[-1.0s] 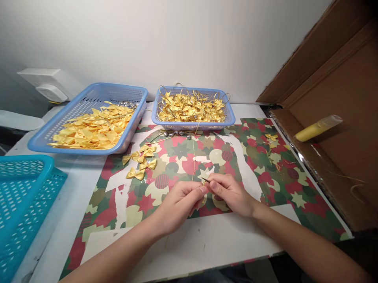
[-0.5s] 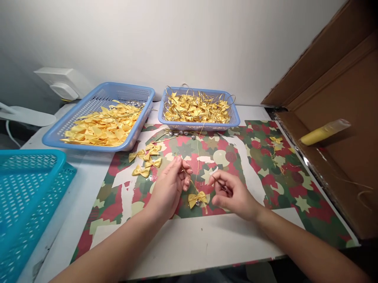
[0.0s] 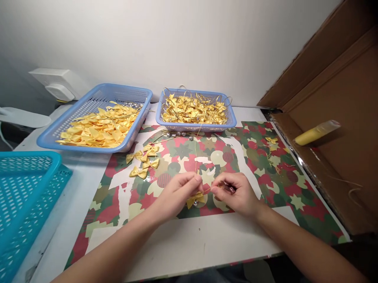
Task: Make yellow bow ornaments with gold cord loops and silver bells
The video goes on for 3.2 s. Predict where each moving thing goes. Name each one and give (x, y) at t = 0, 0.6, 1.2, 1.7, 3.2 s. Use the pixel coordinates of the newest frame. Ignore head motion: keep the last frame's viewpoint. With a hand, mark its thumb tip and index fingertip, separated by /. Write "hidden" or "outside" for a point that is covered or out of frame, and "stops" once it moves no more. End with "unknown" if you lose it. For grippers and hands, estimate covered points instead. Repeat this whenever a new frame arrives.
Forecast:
red thread snips: (228, 188) (228, 183) (217, 188) (218, 185) (232, 160)
left hand: (203, 175)/(199, 194) (206, 180)/(197, 196) (204, 183)/(200, 196) (204, 183)/(200, 197) (184, 168)/(169, 141)
right hand: (210, 189)/(216, 194) (225, 182)/(213, 189) (218, 180)/(217, 198) (218, 177)/(218, 196) (203, 183)/(201, 188)

